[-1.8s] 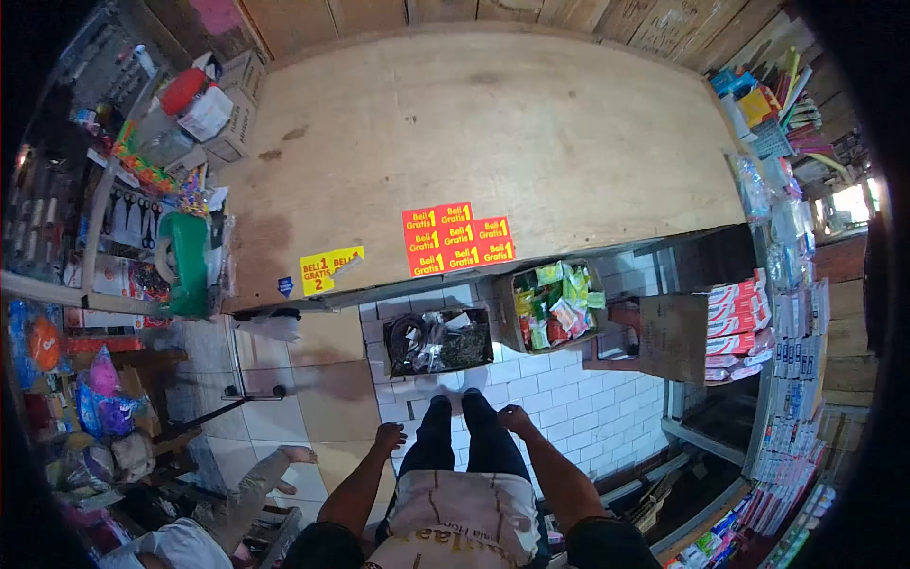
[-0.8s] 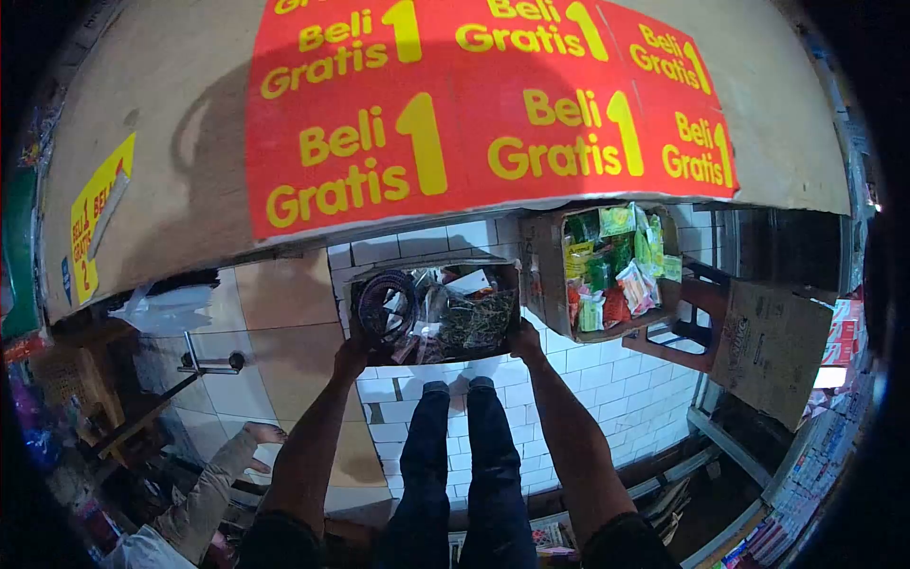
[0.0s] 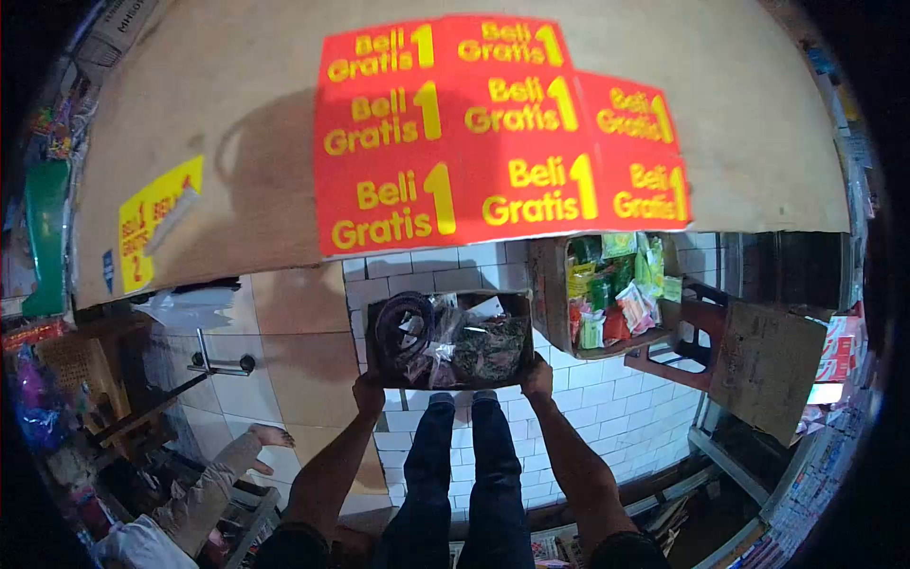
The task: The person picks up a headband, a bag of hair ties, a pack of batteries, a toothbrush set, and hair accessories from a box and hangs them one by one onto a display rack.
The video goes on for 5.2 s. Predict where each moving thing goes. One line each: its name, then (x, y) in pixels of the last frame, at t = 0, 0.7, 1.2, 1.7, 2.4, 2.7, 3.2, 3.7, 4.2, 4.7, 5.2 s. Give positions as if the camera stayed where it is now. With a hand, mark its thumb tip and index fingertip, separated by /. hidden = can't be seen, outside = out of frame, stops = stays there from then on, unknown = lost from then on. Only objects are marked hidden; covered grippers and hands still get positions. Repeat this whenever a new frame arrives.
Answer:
cardboard box of hair accessories: (449, 340) (513, 521) hidden hidden hidden hidden hidden hidden hidden hidden hidden
blue-purple toothed headband: (405, 323) (401, 478) hidden hidden hidden hidden hidden hidden hidden hidden hidden
left hand: (377, 370)/(377, 378) (328, 511)/(323, 500) unknown
right hand: (522, 355)/(523, 356) (660, 498)/(661, 485) unknown

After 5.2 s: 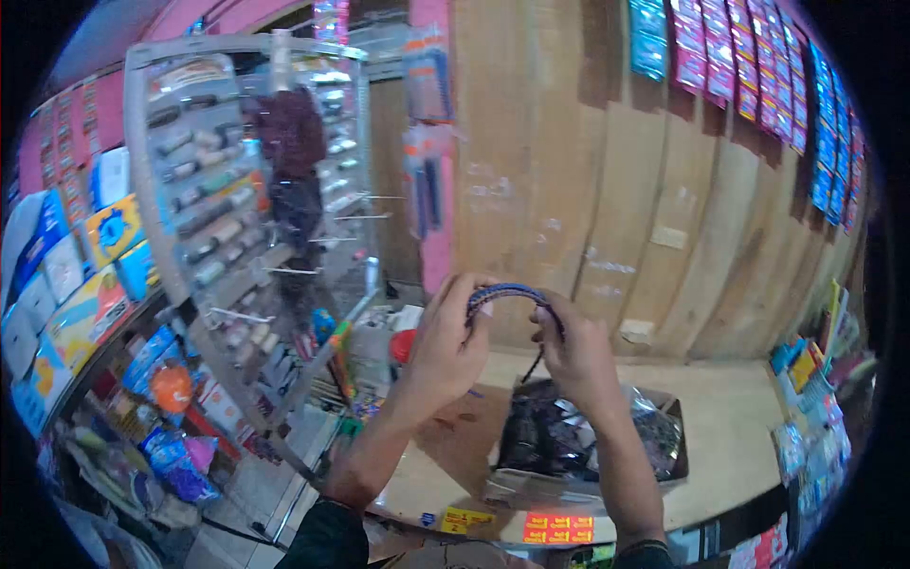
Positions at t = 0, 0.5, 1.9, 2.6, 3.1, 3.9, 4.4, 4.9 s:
blue-purple toothed headband: (512, 324) (315, 243) (154, 85) (145, 84) stops
left hand: (488, 306)/(488, 283) (261, 250)/(243, 229) (115, 61)/(113, 57) (123, 57)/(98, 53) (222, 473)/(233, 473) (495, 434)/(495, 435) (530, 398)/(523, 384) (534, 392)/(527, 380)
right hand: (542, 316)/(539, 303) (365, 204)/(362, 186) (178, 44)/(186, 44) (174, 53)/(199, 54) (336, 263)/(343, 266) (589, 383)/(597, 384) (586, 398)/(600, 396) (594, 386)/(601, 381)

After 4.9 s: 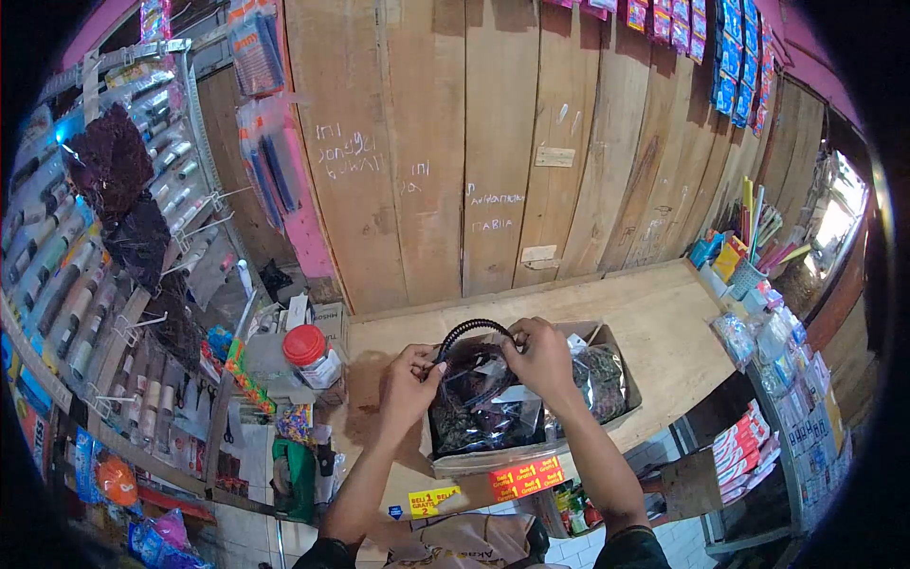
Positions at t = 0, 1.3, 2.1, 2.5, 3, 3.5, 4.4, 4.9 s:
black-blue toothed headband: (475, 353) (407, 332) (169, 301) (95, 327) hidden hidden hidden hidden
left hand: (443, 366)/(432, 353) (367, 339)/(360, 299) (109, 324)/(87, 261) (44, 360)/(27, 279) unknown
right hand: (508, 342)/(515, 334) (457, 314)/(463, 305) (207, 232)/(206, 211) (86, 249)/(90, 216) unknown

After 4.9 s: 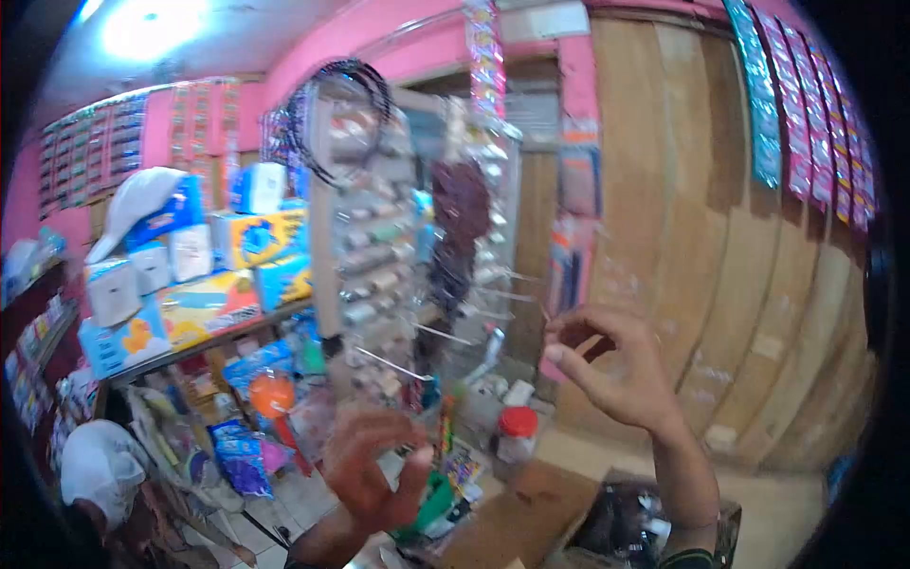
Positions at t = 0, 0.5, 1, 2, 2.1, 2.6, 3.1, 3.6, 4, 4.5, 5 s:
maroon toothed headband: hidden (633, 490) (637, 497) (643, 504) (643, 502) (639, 499) (648, 474) (613, 438) (579, 401) (514, 286) (400, 63)
left hand: (424, 443)/(411, 432) (561, 523)/(560, 520) (611, 496)/(611, 487) (627, 492)/(622, 482) (629, 489)/(623, 480) (627, 490)/(629, 476) (626, 457)/(632, 453) (577, 409)/(596, 418) (529, 376)/(551, 376) (453, 263)/(452, 231) (355, 27)/(350, 12)
right hand: (556, 354)/(557, 331) (652, 488)/(656, 482) (661, 504)/(671, 502) (671, 499)/(680, 493) (670, 499)/(678, 493) (666, 501)/(672, 496) (673, 478)/(681, 469) (645, 444)/(650, 425) (613, 394)/(618, 382) (573, 269)/(576, 259) (465, 52)/(468, 59)

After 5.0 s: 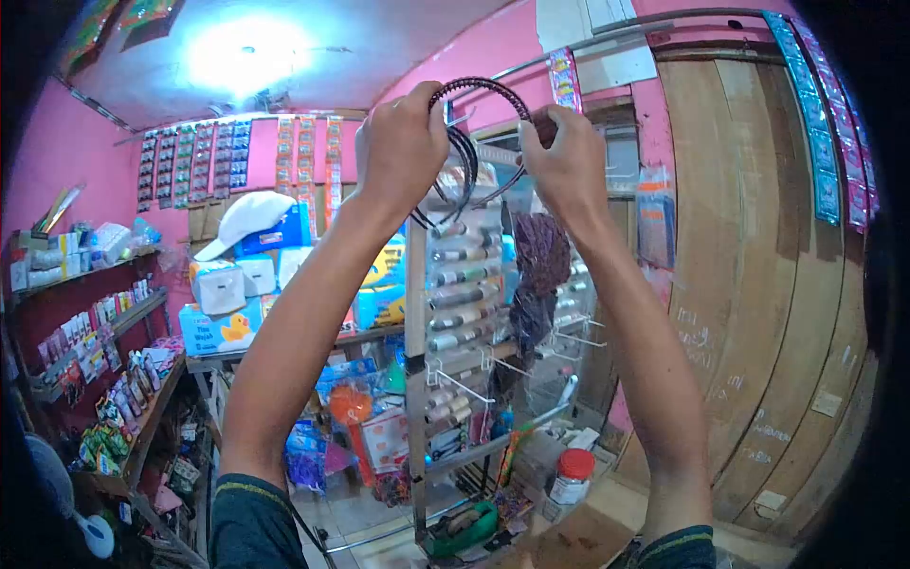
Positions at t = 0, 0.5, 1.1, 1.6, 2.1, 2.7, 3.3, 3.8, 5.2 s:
maroon toothed headband: (476, 137) (450, 166) (444, 173) stops
dark blue patterned headband: hidden hidden hidden hidden hidden (666, 545) (675, 544) (687, 543) (672, 525)
left hand: (439, 105)/(433, 90) (418, 141)/(415, 126) (422, 140)/(410, 123) (360, 287)/(356, 288) (509, 524)/(505, 526) (645, 545)/(649, 536) (662, 545)/(664, 541) (659, 565)/(662, 563) (665, 505)/(671, 508)
right hand: (528, 125)/(532, 129) (488, 153)/(491, 152) (478, 163)/(489, 160) (541, 309)/(548, 302) (657, 490)/(663, 484) (685, 561)/(692, 563) (693, 550)/(700, 545) (699, 542)/(705, 540) (701, 520)/(706, 516)

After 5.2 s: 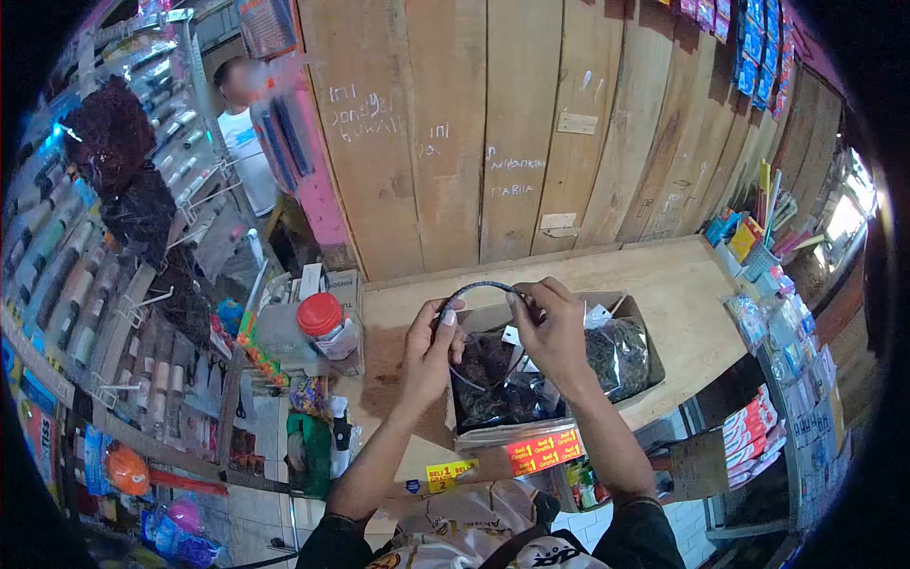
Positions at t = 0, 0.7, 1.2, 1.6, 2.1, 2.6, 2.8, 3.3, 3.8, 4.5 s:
dark blue patterned headband: (485, 330) (411, 315) (342, 345) (314, 363) (180, 340) hidden hidden hidden hidden hidden
left hand: (453, 312)/(463, 307) (365, 316)/(365, 294) (296, 342)/(299, 310) (265, 366)/(266, 329) (113, 363)/(97, 313) unknown
right hand: (516, 300)/(518, 292) (457, 298)/(445, 287) (386, 297)/(354, 288) (327, 309)/(303, 305) (178, 284)/(158, 256) unknown

